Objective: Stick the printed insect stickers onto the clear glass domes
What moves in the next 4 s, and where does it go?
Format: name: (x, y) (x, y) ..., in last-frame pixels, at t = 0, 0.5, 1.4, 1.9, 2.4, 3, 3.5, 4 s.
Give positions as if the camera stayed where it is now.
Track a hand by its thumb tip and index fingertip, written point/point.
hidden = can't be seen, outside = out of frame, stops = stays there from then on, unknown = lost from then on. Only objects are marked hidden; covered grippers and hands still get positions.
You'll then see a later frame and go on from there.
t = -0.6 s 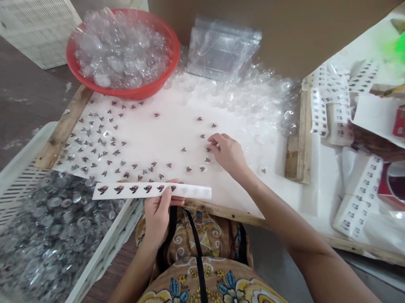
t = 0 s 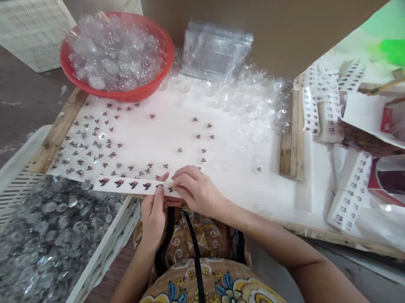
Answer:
white sticker backing strip: (151, 187) (149, 188) (149, 186) (168, 188) (167, 188) (167, 188) (166, 188) (171, 189)
printed insect sticker: (171, 189) (219, 165) (208, 178) stops
printed insect sticker: (159, 187) (159, 186) (163, 187) (188, 182) (223, 155) (210, 160) (206, 164) (206, 164)
printed insect sticker: (147, 185) (146, 185) (151, 186) (163, 186) (163, 185) (164, 185) (167, 187) (217, 142)
printed insect sticker: (134, 184) (133, 184) (137, 184) (151, 185) (152, 184) (152, 185) (155, 185) (156, 184)
printed insect sticker: (119, 183) (119, 183) (122, 182) (138, 184) (139, 182) (139, 183) (142, 184) (143, 183)
printed insect sticker: (104, 181) (104, 182) (106, 181) (123, 183) (124, 180) (125, 181) (127, 183) (129, 182)
left hand: (161, 186)/(165, 174) (161, 187)/(168, 178) (164, 188)/(164, 173) (164, 187)/(171, 181) (165, 187)/(171, 183) (165, 187)/(172, 182) (160, 187)/(170, 182) (159, 186)/(169, 178)
right hand: (178, 182)/(176, 186) (222, 163)/(225, 165) (175, 186)/(170, 179) (195, 176)/(194, 180) (225, 155)/(229, 158) (215, 158)/(213, 156) (171, 186)/(165, 185) (217, 145)/(219, 147)

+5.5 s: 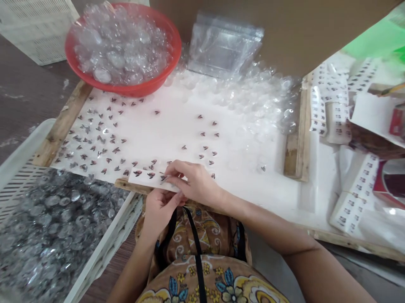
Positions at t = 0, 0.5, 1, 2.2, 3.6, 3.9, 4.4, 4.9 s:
white sticker backing strip: (167, 181) (174, 185) (175, 185) (174, 184) (149, 181) (151, 180) (175, 185) (175, 185)
printed insect sticker: (163, 178) (229, 130) (229, 136) (228, 146) (204, 155) stops
printed insect sticker: (151, 175) (150, 178) (150, 177) (150, 177) (150, 177) (154, 175) (227, 141) (223, 143)
right hand: (170, 179)/(167, 179) (230, 133)/(233, 135) (233, 137)/(235, 138) (233, 147)/(233, 148) (155, 178)/(151, 174) (162, 175)/(162, 179) (228, 141)/(231, 144) (226, 143)/(229, 145)

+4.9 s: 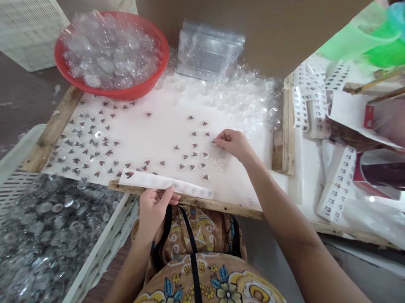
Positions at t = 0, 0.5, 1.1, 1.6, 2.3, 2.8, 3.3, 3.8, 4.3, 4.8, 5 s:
white sticker backing strip: (167, 184) (166, 183) (168, 184) (131, 181) (165, 184) stops
printed insect sticker: (129, 174) (129, 174) (131, 174) (126, 174) (222, 143) (222, 155) (219, 157) (220, 156) (222, 155) (225, 152) (228, 149)
left hand: (175, 187)/(175, 190) (174, 187)/(174, 191) (175, 187)/(175, 189) (170, 193)/(169, 201) (175, 187)/(174, 190) stops
right hand: (216, 142)/(219, 143) (216, 142)/(217, 144) (195, 148)/(193, 144) (133, 175)/(127, 174) (222, 143)/(225, 145) (223, 155)/(225, 156) (220, 156)/(222, 158) (221, 154)/(223, 157) (223, 154)/(225, 156) (226, 151)/(228, 154) (230, 148)/(232, 150)

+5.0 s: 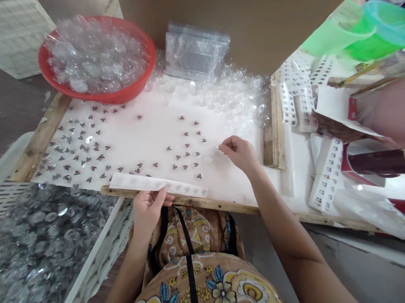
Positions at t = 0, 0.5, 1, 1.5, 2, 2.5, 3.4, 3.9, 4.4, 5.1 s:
printed insect sticker: (220, 148) (215, 143) (218, 141) (222, 142) (212, 152) (212, 152) hidden hidden hidden hidden
right hand: (221, 147)/(223, 149) (214, 150)/(217, 145) (218, 146)/(221, 143) (223, 142)/(225, 143) (214, 151)/(216, 154) (214, 152)/(215, 154) (210, 150)/(212, 148) (214, 153)/(216, 149) (214, 153)/(215, 151) (206, 151)/(208, 146)

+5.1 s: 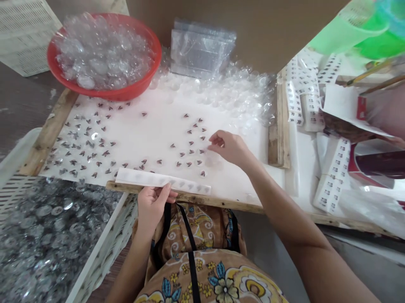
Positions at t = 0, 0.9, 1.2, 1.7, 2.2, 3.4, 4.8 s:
white sticker backing strip: (163, 181) (163, 181) (163, 181) (160, 181) (152, 178) (164, 187) (312, 150)
white sticker backing strip: hidden hidden hidden hidden hidden (155, 191) (206, 170)
left hand: (169, 184)/(169, 188) (170, 184)/(169, 187) (170, 184)/(169, 187) (170, 185)/(170, 187) (171, 186)/(170, 192) (182, 188)/(178, 183) (216, 175)/(207, 177)
right hand: (209, 148)/(210, 144) (213, 165)/(214, 156) (206, 160)/(201, 160) (212, 149)/(209, 148) (151, 172)/(150, 166) (200, 184)/(196, 185) (305, 159)/(303, 158)

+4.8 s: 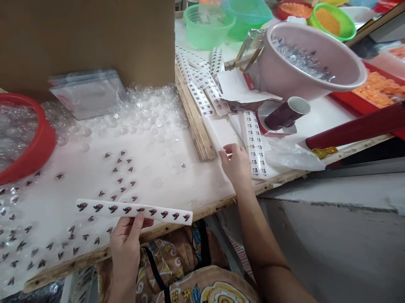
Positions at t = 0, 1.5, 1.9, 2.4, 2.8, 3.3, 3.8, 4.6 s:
white sticker backing strip: (219, 143) (211, 154) stops
white sticker backing strip: (134, 211) (94, 229) (95, 229) (96, 228) (97, 226) (98, 223) (103, 223) (110, 216)
printed insect sticker: (186, 217) (154, 183) (156, 186) (157, 186) stops
printed insect sticker: (175, 215) (135, 208) (137, 209) (139, 208) (131, 206) (146, 173) stops
printed insect sticker: (164, 214) (126, 213) (128, 213) (129, 212) (130, 209) (129, 208) (135, 205) (174, 171)
left hand: (142, 214)/(142, 216) (124, 214)/(127, 213) (126, 215)/(129, 214) (128, 213)/(132, 213) (127, 211)/(134, 214) (127, 209)/(131, 210) (128, 209)/(137, 208) (129, 206)/(140, 207)
right hand: (223, 150)/(224, 149) (158, 179)/(161, 180) (161, 183)/(160, 185) (155, 189)/(151, 188) (140, 200)/(139, 206) (152, 171)/(150, 173) (140, 193)/(137, 192) (175, 168)/(179, 169)

